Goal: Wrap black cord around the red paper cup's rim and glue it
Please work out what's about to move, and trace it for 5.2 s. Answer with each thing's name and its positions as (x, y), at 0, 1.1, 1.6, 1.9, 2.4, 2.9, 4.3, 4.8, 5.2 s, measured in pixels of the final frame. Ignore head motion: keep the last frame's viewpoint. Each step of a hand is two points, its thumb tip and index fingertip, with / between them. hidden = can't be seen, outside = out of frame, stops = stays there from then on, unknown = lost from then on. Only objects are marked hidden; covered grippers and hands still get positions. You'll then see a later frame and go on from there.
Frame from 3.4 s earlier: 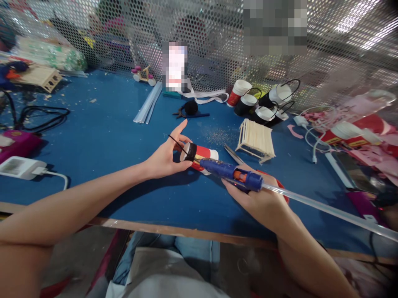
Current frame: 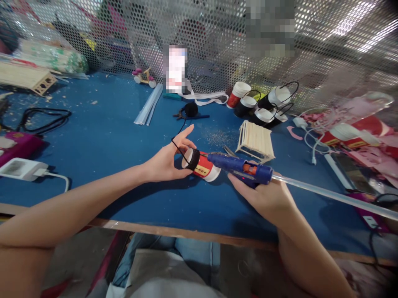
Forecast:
red and white paper cup: (201, 165) (205, 169) (198, 164) (206, 174) (210, 180) (212, 183) (209, 179) (208, 180) (206, 181)
blue hot glue gun: (244, 170) (259, 133) (269, 141) stops
black cord: (175, 143) (177, 146) (179, 149) (200, 143) (209, 146) (208, 148) (208, 147) (206, 148) (204, 150)
left hand: (191, 173)/(195, 128) (193, 175)/(195, 129) (194, 178)/(198, 132) (196, 181)/(200, 134) (196, 186)/(205, 139) (195, 190)/(208, 145) (199, 185)/(206, 148) (199, 187)/(208, 148) (200, 180)/(203, 149)
right hand: (236, 172)/(230, 177) (259, 136)/(265, 144) (183, 163)/(189, 159) (203, 153)/(205, 160) (209, 153)/(215, 161) (208, 157)/(212, 164) (209, 159)/(214, 165) (208, 161)/(215, 167) (205, 164)/(212, 169)

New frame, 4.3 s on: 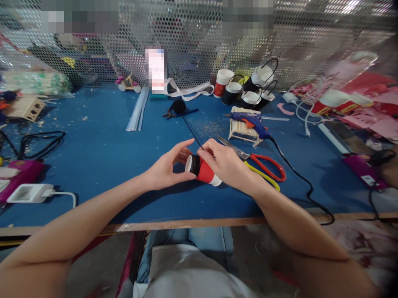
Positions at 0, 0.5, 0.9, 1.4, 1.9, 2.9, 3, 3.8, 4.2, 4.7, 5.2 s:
red and white paper cup: (203, 170) (203, 171) (201, 172) (202, 172) (199, 173) (211, 201) (213, 204) (209, 181) (204, 172) (197, 160) (194, 159)
blue hot glue gun: (252, 123) (252, 123) (252, 123) (252, 123) (252, 123) (252, 123) (252, 123) (252, 120) (265, 102) (232, 147) (232, 160)
black cord: (197, 140) (196, 142) (194, 143) (194, 142) (193, 144) (187, 152) (181, 161) (175, 157) (173, 155) (168, 145) (167, 144)
left hand: (195, 177)/(196, 141) (196, 179)/(197, 141) (196, 172)/(194, 143) (195, 173)/(196, 142) (195, 173)/(195, 142) (200, 203)/(211, 160) (200, 206)/(211, 157) (196, 185)/(192, 135) (193, 178)/(186, 130) (188, 165)/(179, 123) (188, 163)/(178, 124)
right hand: (200, 152)/(206, 156) (200, 153)/(207, 158) (198, 157)/(205, 160) (200, 155)/(205, 159) (197, 157)/(201, 162) (174, 125)/(177, 128) (172, 132)/(175, 136) (253, 128)/(253, 129) (251, 123)/(255, 118) (223, 158)/(223, 159) (223, 166)/(223, 170)

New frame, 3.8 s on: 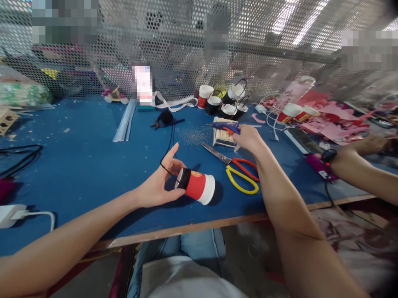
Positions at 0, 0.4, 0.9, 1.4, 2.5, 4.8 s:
red and white paper cup: (196, 185) (192, 177) (184, 167) stops
blue hot glue gun: (231, 128) (238, 115) (214, 153) (214, 164) hidden (217, 161)
black cord: (164, 165) (162, 163) (156, 154) stops
left hand: (184, 191)/(178, 144) (182, 184)/(173, 140) (177, 172)/(166, 133) (177, 170)/(166, 134) (176, 176)/(172, 135) (176, 177)/(173, 136)
right hand: (233, 136)/(233, 136) (229, 132)/(233, 127) (208, 163)/(208, 164) (208, 170)/(209, 174) unknown

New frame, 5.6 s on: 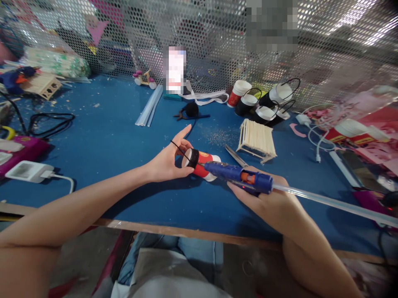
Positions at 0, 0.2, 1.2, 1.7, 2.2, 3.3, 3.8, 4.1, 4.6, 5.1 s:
red and white paper cup: (202, 163) (203, 163) (204, 166) (203, 167) (196, 179) (211, 184) (210, 182) (207, 179) stops
blue hot glue gun: (244, 177) (244, 177) (253, 141) (259, 131) (264, 137) stops
black cord: (176, 145) (176, 145) (177, 149) (177, 147) (177, 151) (203, 143) stops
left hand: (193, 171)/(194, 127) (193, 172)/(194, 127) (191, 173)/(197, 127) (192, 171)/(193, 126) (194, 177)/(198, 130) (195, 190)/(209, 143) (197, 192)/(208, 143) (200, 178)/(203, 149) (199, 179)/(206, 147) (199, 182)/(207, 147)
right hand: (234, 181)/(231, 187) (234, 181)/(230, 185) (241, 153)/(244, 148) (258, 133)/(265, 141) (179, 161)/(183, 166) (206, 156)/(213, 165) (207, 157)/(214, 164) (205, 160)/(210, 166) stops

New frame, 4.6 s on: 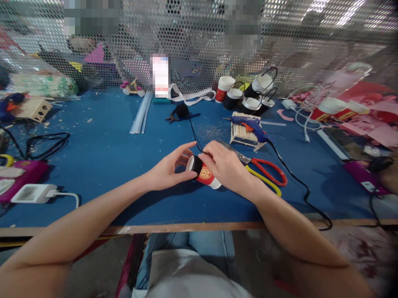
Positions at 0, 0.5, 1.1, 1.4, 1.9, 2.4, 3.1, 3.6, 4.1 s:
red and white paper cup: (205, 173) (204, 175) (199, 174) (205, 175) (213, 199) (206, 176) (204, 172) (198, 162) (196, 161)
blue hot glue gun: (250, 127) (250, 127) (250, 127) (250, 127) (250, 127) (247, 124) (247, 118) (240, 149) (232, 157)
black cord: (196, 141) (196, 142) (192, 145) (198, 141) (185, 158) (178, 154) (176, 152) (171, 146) (170, 145)
left hand: (197, 174)/(199, 144) (197, 178)/(199, 145) (196, 176)/(196, 146) (198, 179)/(197, 154) (202, 202)/(209, 153) (197, 181)/(191, 135) (195, 176)/(188, 132) (190, 168)/(182, 126) (190, 167)/(181, 125)
right hand: (202, 154)/(206, 160) (200, 155)/(205, 161) (196, 157)/(199, 163) (196, 144)/(202, 150) (186, 135)/(194, 142) (253, 132)/(256, 134) (240, 134)/(245, 133) (226, 162)/(228, 165) (226, 163)/(224, 168)

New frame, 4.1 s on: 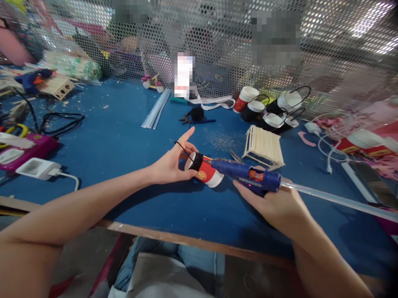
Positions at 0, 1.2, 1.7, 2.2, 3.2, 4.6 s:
blue hot glue gun: (250, 175) (243, 188) (253, 182) (257, 177) (255, 182) (257, 177)
left hand: (198, 174)/(197, 129) (197, 174)/(195, 129) (196, 177)/(201, 130) (195, 179)/(204, 132) (195, 178)/(201, 131) (195, 179)/(204, 133)
right hand: (239, 180)/(235, 184) (240, 190)/(231, 191) (255, 185)/(236, 187) (251, 181)/(240, 186) (266, 191)/(235, 188) (258, 189)/(241, 186)

